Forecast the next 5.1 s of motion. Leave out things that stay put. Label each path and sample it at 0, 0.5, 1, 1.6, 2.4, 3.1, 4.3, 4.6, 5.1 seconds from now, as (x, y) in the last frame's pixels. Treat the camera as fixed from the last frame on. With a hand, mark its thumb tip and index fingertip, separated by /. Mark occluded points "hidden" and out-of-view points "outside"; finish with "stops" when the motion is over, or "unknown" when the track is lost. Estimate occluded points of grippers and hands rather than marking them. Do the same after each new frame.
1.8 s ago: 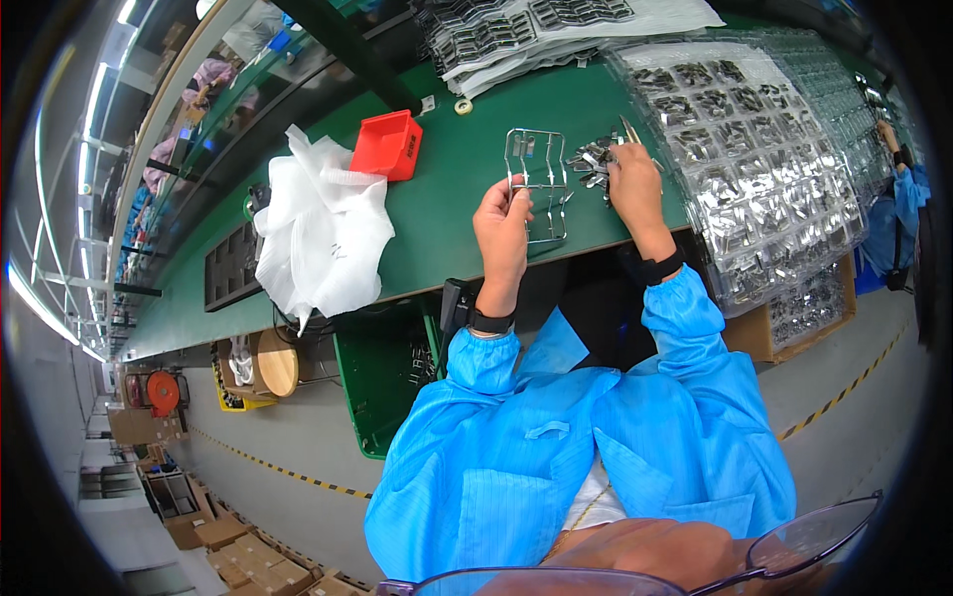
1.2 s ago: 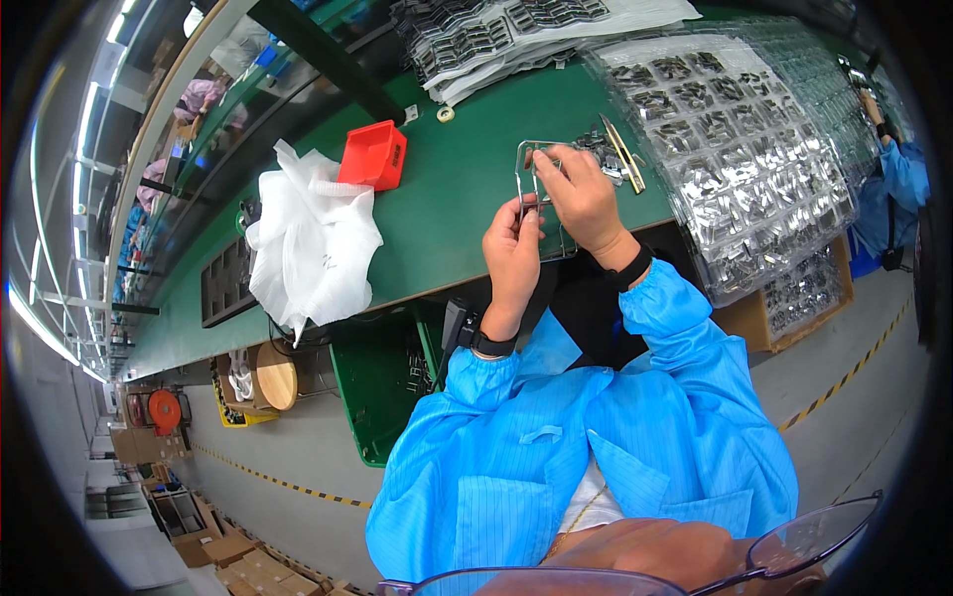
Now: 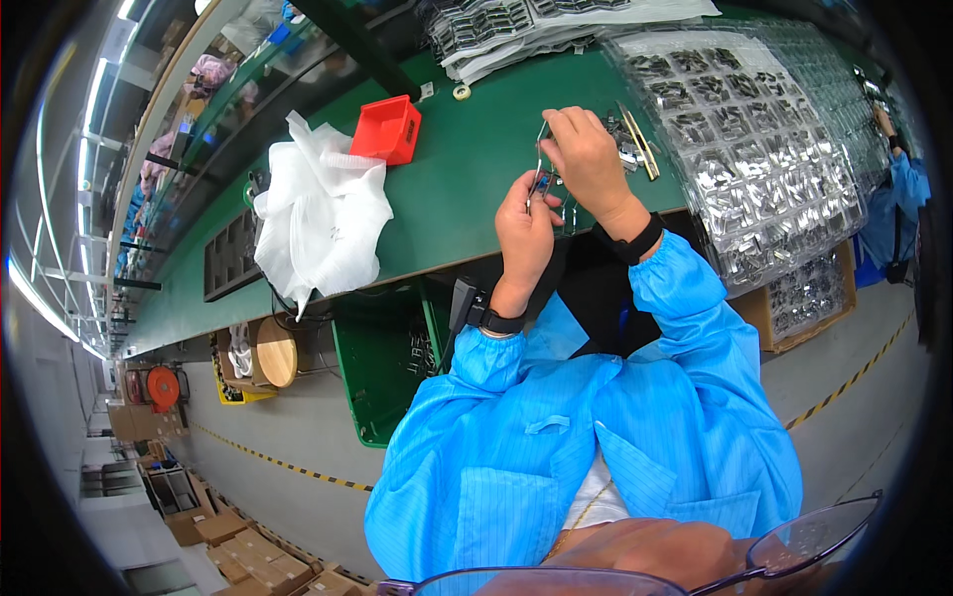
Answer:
chrome sprue frame: (548, 179) (544, 150) (541, 159) (544, 150) (545, 143) (535, 139) (369, 330) (397, 355) hidden
cream utility knife: (639, 142) (639, 142) (639, 142) (639, 142) (639, 142) (639, 142) (639, 142) (633, 131) (612, 120)
left hand: (540, 191)/(545, 172) (527, 188)/(534, 165) (530, 191)/(519, 154) (555, 211)/(538, 155) (559, 193)/(546, 154) (511, 177)/(513, 150) (362, 353)/(357, 342) (389, 375)/(390, 372) (390, 357)/(383, 356)
right hand: (550, 146)/(547, 117) (590, 123)/(587, 117) (548, 172)/(544, 154) (556, 170)/(556, 137) (564, 154)/(566, 130) (573, 151)/(569, 134) (596, 151)/(592, 142) (644, 157)/(639, 136) (619, 151)/(614, 132)

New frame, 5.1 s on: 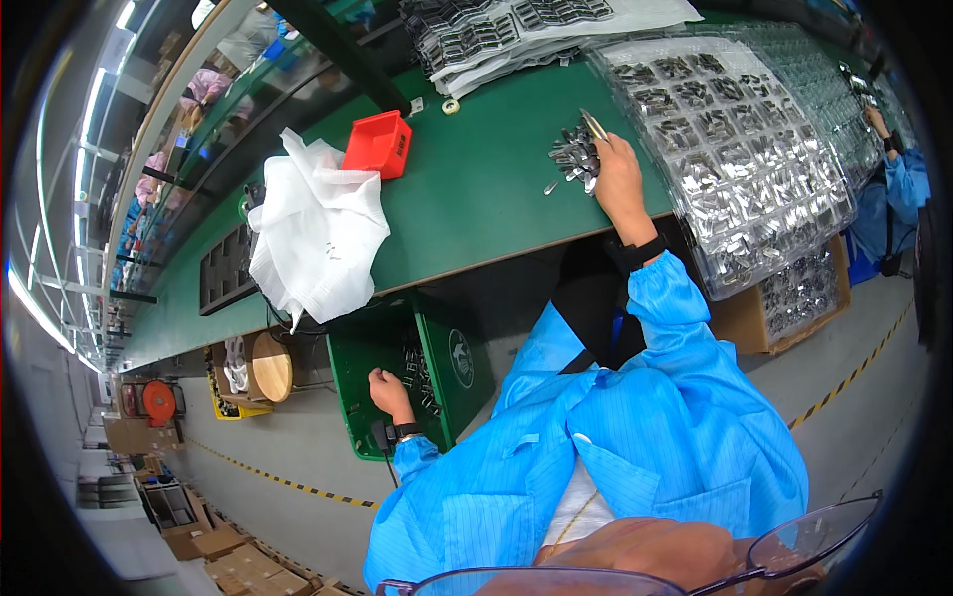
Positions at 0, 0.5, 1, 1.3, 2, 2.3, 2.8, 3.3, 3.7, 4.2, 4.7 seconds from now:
chrome sprue frame with oblong parts: hidden hidden hidden hidden hidden (472, 43) (475, 48) (462, 37) (431, 24) (414, 35) (432, 73)
chrome sprue frame with oblong parts: hidden hidden hidden hidden hidden hidden hidden (462, 38) (431, 24) (414, 35) (429, 73)
cream utility knife: (597, 130) (584, 134) (577, 139) (591, 125) (611, 121) (620, 117) (617, 130) stops
left hand: (385, 371)/(377, 369) (518, 230)/(511, 211) (552, 184)/(548, 176) (539, 171)/(538, 162) (519, 96)/(504, 75) (460, 51)/(439, 58) (446, 53)/(435, 61) (425, 50)/(427, 54) (408, 52)/(402, 44) (404, 69)/(393, 59) (405, 101)/(407, 83)
right hand: (605, 160)/(600, 142) (607, 149)/(603, 132) (601, 149)/(589, 133) (612, 143)/(606, 125) (632, 151)/(625, 136) (621, 158)/(621, 134) (606, 171)/(605, 153) (599, 177)/(596, 166) (600, 172)/(595, 163) (600, 174)/(593, 165) (505, 102)/(515, 68)

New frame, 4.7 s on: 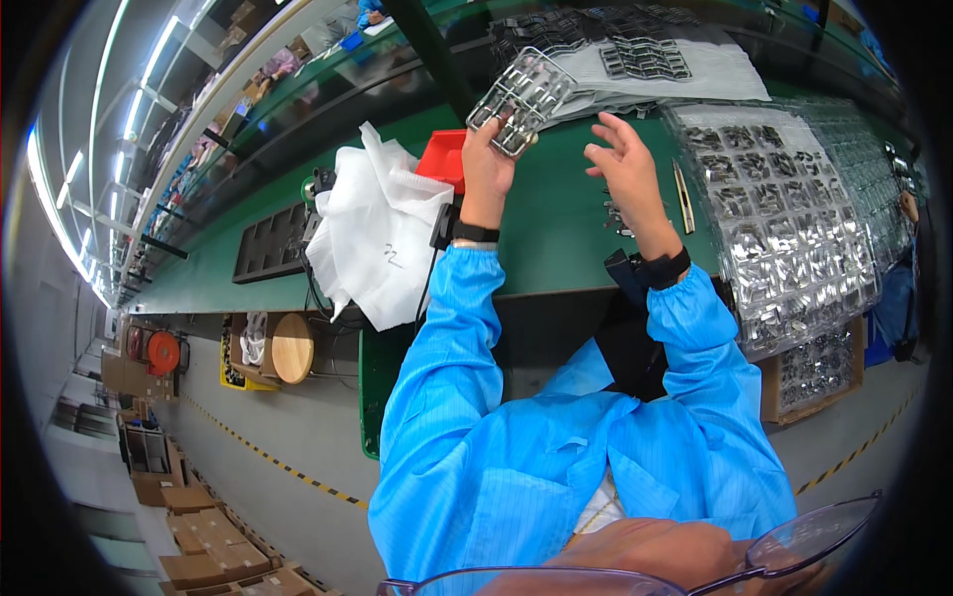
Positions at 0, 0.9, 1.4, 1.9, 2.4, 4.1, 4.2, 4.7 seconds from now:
chrome sprue frame with oblong parts: (521, 101) (544, 206) (608, 218) (613, 221) (620, 217) (625, 210) (630, 214) (621, 207)
chrome sprue frame with oblong parts: (518, 101) (514, 218) (507, 225) stops
left hand: (492, 123)/(495, 106) (485, 222)/(467, 207) (580, 234)/(586, 228) (584, 232)/(591, 229) (591, 226)/(597, 223) (591, 227)/(598, 217) (596, 231)/(600, 218) (583, 219)/(590, 212)
right hand: (591, 146)/(602, 115) (584, 196)/(579, 186) (645, 201)/(641, 191) (648, 203)/(647, 185) (653, 198)/(653, 177) (648, 208)/(647, 189) (647, 207)/(645, 199) (639, 217)/(642, 196)

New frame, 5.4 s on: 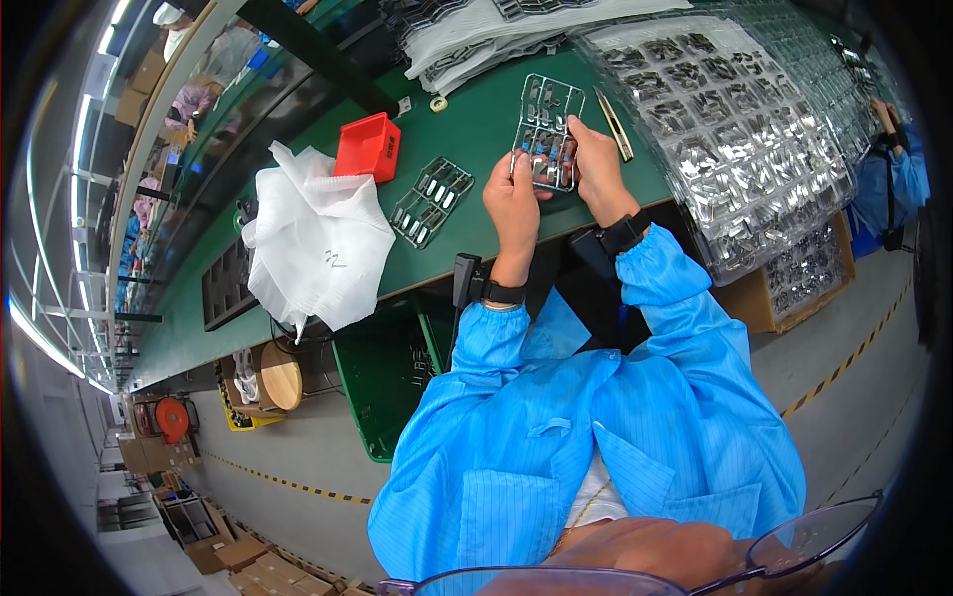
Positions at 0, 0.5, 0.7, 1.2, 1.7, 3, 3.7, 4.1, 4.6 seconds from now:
chrome sprue frame with oblong parts: (546, 133) (537, 141) (537, 135) (547, 136) (525, 136) (541, 133) (523, 127) (545, 122) (543, 121)
left hand: (521, 157)/(528, 150) (516, 165)/(520, 155) (514, 166)/(513, 152) (535, 171)/(530, 158) (506, 166)/(511, 160) (529, 162)/(535, 157) (513, 155)/(519, 151) (526, 158)/(529, 145) (525, 154)/(523, 139)
right hand: (571, 115)/(562, 135) (562, 136)/(558, 114) (560, 137)/(555, 119) (567, 125)/(569, 124) (550, 151)/(551, 127) (566, 140)/(564, 111) (567, 153)/(563, 134) (562, 167)/(558, 146) (566, 156)/(567, 153)

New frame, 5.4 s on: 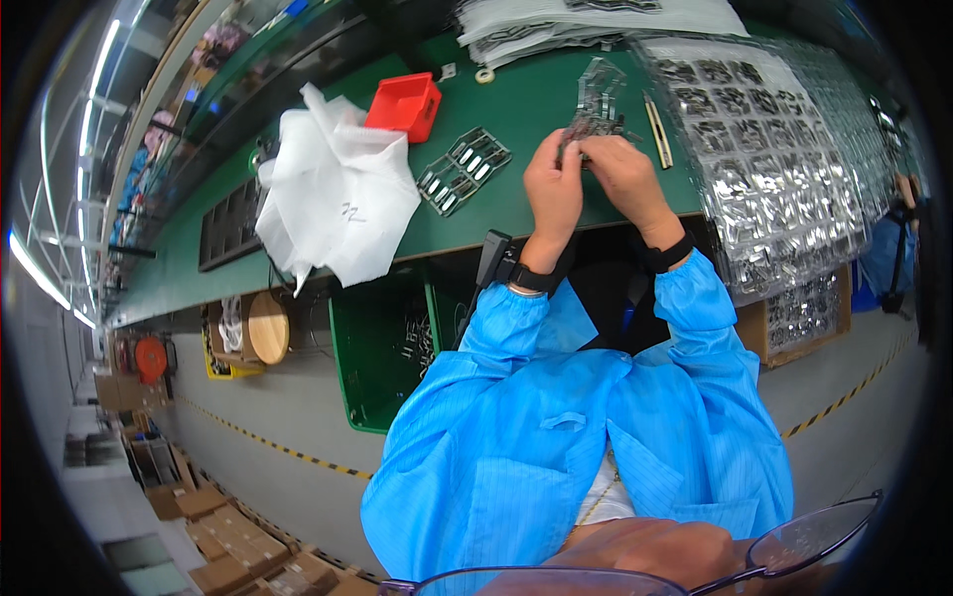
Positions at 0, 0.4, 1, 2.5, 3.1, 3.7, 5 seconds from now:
chrome sprue frame with oblong parts: (596, 113) (593, 108) (557, 119) (578, 116) (533, 151) (562, 125) (600, 139)
left hand: (573, 144)/(571, 130) (570, 140)/(564, 132) (559, 145)/(556, 142) (584, 152)/(578, 144) (538, 166)/(544, 157) (554, 130)/(564, 129) (588, 143)/(588, 142)
right hand: (591, 165)/(586, 147) (600, 143)/(603, 141) (577, 148)/(569, 130) (593, 137)/(592, 111) (551, 163)/(548, 155) (622, 129)/(620, 109) (630, 116)/(628, 93)

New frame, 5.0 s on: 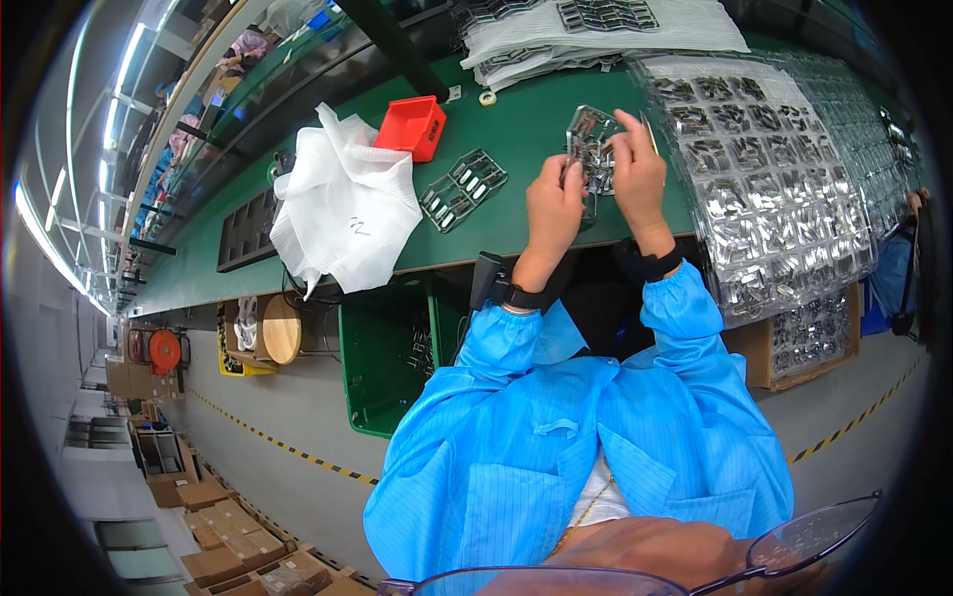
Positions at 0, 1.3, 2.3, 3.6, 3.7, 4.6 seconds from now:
chrome sprue frame with oblong parts: (590, 161) (580, 157) (575, 171) (596, 161) (593, 162) (568, 171)
left hand: (578, 165)/(580, 164) (566, 179)/(563, 163) (571, 189)/(576, 168) (582, 183)/(583, 161) (585, 186)/(585, 164) (563, 175)/(565, 158)
right hand: (619, 138)/(617, 114) (615, 137)/(609, 125) (578, 147)/(578, 108) (619, 129)/(619, 120) (616, 130)/(615, 122) (579, 159)/(576, 130)

